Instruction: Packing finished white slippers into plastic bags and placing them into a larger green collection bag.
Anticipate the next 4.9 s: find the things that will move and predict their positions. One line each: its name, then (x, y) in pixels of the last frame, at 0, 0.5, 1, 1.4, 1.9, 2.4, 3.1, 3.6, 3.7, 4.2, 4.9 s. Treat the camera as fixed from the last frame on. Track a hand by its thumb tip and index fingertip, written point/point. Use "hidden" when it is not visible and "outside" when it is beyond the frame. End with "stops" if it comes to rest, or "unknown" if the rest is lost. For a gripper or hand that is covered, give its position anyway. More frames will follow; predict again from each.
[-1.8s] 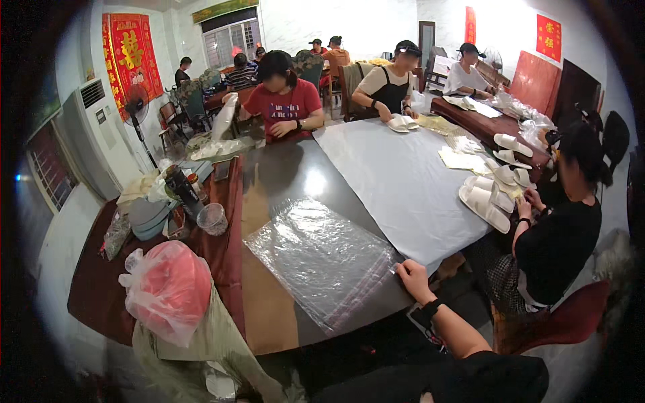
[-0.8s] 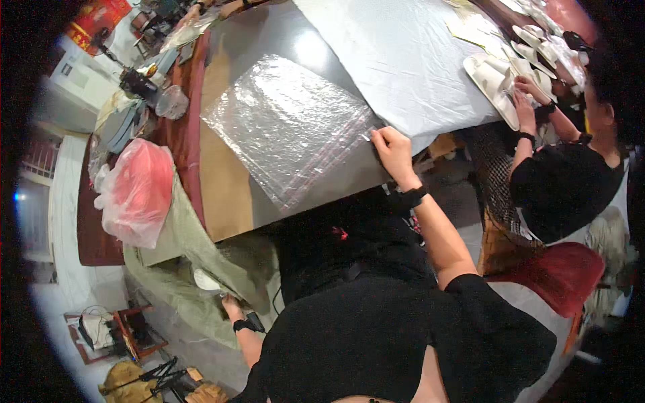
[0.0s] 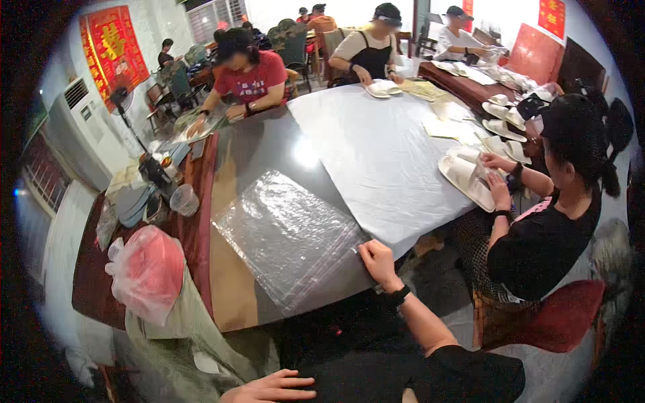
clear plastic bag: (287, 237) (287, 237) (287, 237) (287, 237) (287, 237) (293, 235) (301, 240) (299, 240) (302, 241) (315, 251) (313, 236)
left hand: outside outside/(293, 387) (295, 296)/(280, 270) (304, 293)/(295, 269) (307, 298)/(306, 283) (301, 296)/(301, 292) (339, 324)/(333, 306) (321, 309)/(322, 287) (310, 305)/(309, 287) (310, 302)/(314, 292) (313, 299)/(321, 274)
right hand: (360, 246)/(364, 249) (357, 248)/(361, 253) (353, 252)/(357, 255) (356, 252)/(361, 257) (362, 254)/(365, 255) (339, 287)/(340, 281) (364, 289)/(356, 276) (353, 295)/(345, 281) (354, 297)/(344, 283) (335, 300)/(319, 289) (323, 274)/(317, 253)

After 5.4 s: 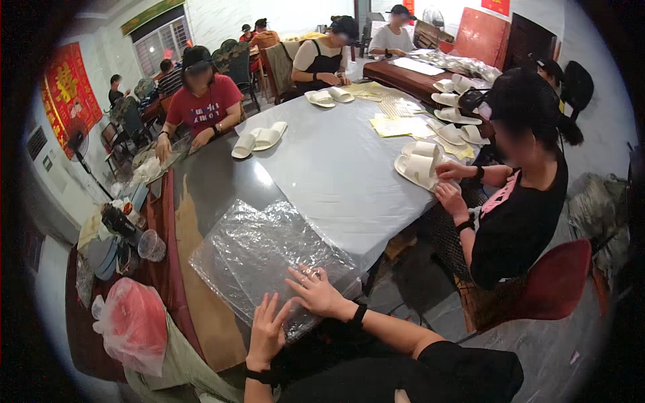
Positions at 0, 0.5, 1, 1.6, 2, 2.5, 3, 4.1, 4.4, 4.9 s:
pair of white slippers: (420, 166) (420, 166) (420, 166) (420, 166) (420, 166) (420, 166) (420, 166) (337, 198) (387, 227) (345, 304)
clear plastic bag: (287, 260) (282, 264) (282, 264) (282, 264) (282, 264) (282, 264) (279, 264) (280, 268) (275, 267) (274, 264)
left hand: (281, 323)/(290, 302) (284, 334)/(303, 317) (288, 336)/(302, 315) (286, 334)/(296, 317) (284, 335)/(295, 317) (281, 330)/(283, 311) (273, 318)/(266, 296) (288, 328)/(287, 304) (285, 320)/(283, 302) (292, 302)/(287, 274)
right hand: (294, 300)/(288, 278) (294, 299)/(288, 280) (295, 299)/(291, 283) (294, 301)/(289, 284) (293, 300)/(288, 282) (298, 316)/(284, 296) (305, 306)/(289, 301) (346, 196)/(336, 193) (405, 231)/(393, 224) (373, 302)/(354, 302)

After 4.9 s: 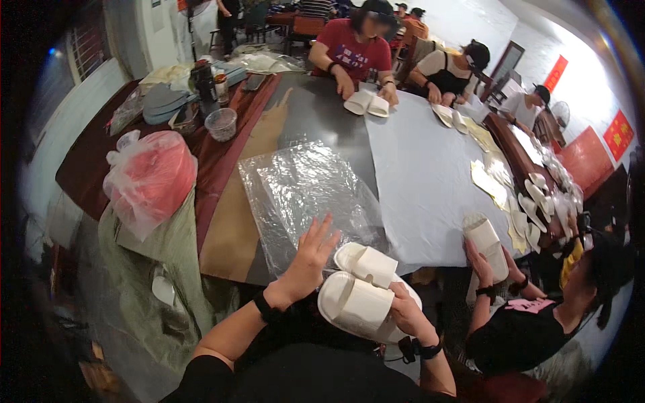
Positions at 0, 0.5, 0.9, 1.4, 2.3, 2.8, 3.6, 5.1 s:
pair of white slippers: (367, 292) (340, 281) (359, 271) (341, 255) (324, 223) (324, 223) (324, 233) (256, 239)
clear plastic bag: (324, 217) (311, 221) (348, 228) (345, 248) (325, 230) (323, 237) (321, 231) (265, 229)
left hand: (322, 260)/(339, 233) (343, 293)/(361, 271) (345, 294)/(363, 271) (361, 322)/(387, 308) (297, 313)/(309, 284) (290, 292)/(300, 285) (283, 280)/(279, 284) (220, 278)/(219, 263)
right hand: (385, 306)/(372, 295) (355, 295)/(356, 290) (380, 288)/(373, 265) (353, 265)/(355, 250) (369, 305)/(368, 292) (389, 269)/(371, 252) (369, 283)/(369, 278) (380, 231)/(375, 234)

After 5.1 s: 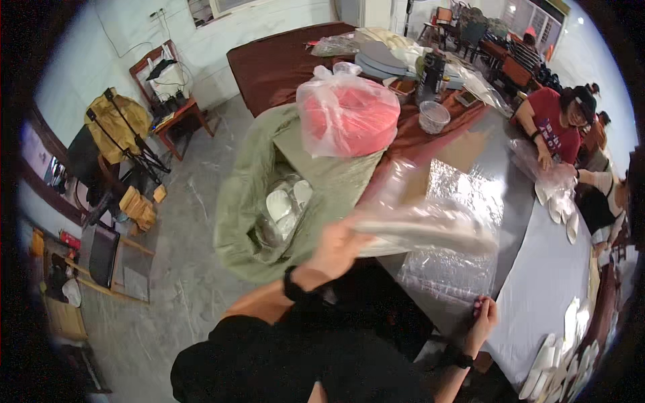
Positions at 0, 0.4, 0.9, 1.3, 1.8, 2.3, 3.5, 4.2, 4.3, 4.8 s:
pair of white slippers: (423, 232) (240, 164) (288, 207) (280, 201) (279, 200) (272, 192) hidden hidden hidden hidden
clear plastic bag: (423, 228) (235, 164) (288, 207) (280, 202) (279, 200) (272, 192) hidden hidden hidden hidden
left hand: (371, 240)/(380, 227) (224, 190)/(221, 181) (306, 231)/(312, 216) (315, 212)/(316, 202) (319, 224)/(323, 212) (295, 185)/(293, 176) (401, 277)/(423, 262) (398, 280)/(419, 264) (398, 281)/(418, 265) (400, 283)/(414, 265)
right hand: (489, 297)/(483, 295) (488, 297)/(482, 297) (489, 303)/(482, 303) (490, 309)/(485, 311) (479, 303)/(476, 304) (471, 293)/(471, 293) (483, 317)/(497, 313) stops

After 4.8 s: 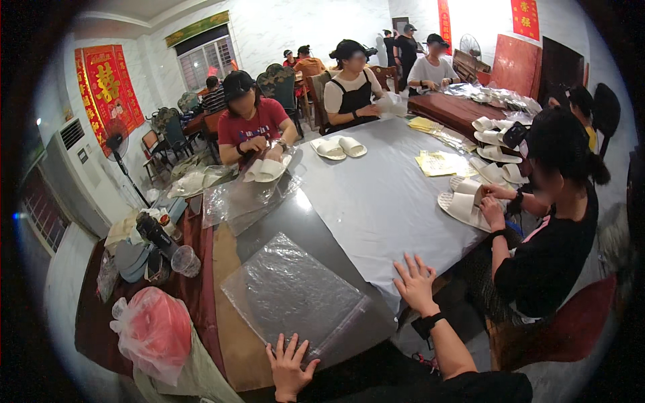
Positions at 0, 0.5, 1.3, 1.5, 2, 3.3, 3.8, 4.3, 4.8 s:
left hand: (319, 360)/(306, 344) (307, 358)/(301, 342) (308, 353)/(302, 339) (305, 352)/(301, 340) (305, 354)/(303, 345) (302, 351)/(317, 336) (309, 353)/(313, 332) (307, 353)/(315, 336) (307, 353)/(313, 338)
right hand: (395, 281)/(397, 266) (392, 279)/(395, 264) (399, 279)/(399, 261) (384, 309)/(376, 291) (344, 327)/(337, 322) (353, 339)/(345, 336) (354, 341)/(343, 336) (352, 343)/(342, 337) (382, 322)/(372, 318)

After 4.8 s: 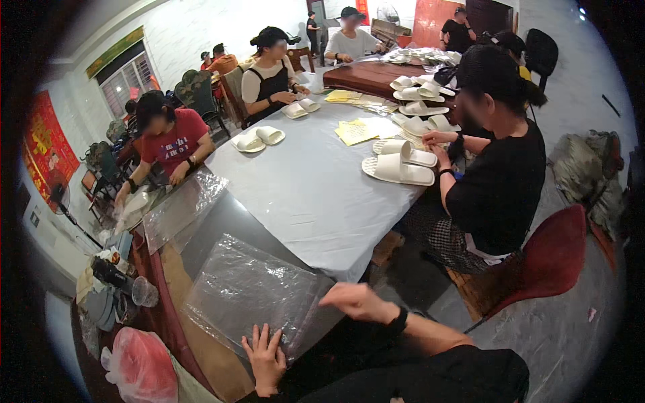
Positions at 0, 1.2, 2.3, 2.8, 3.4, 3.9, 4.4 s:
right hand: (336, 302)/(323, 300) (343, 232)/(340, 217) stops

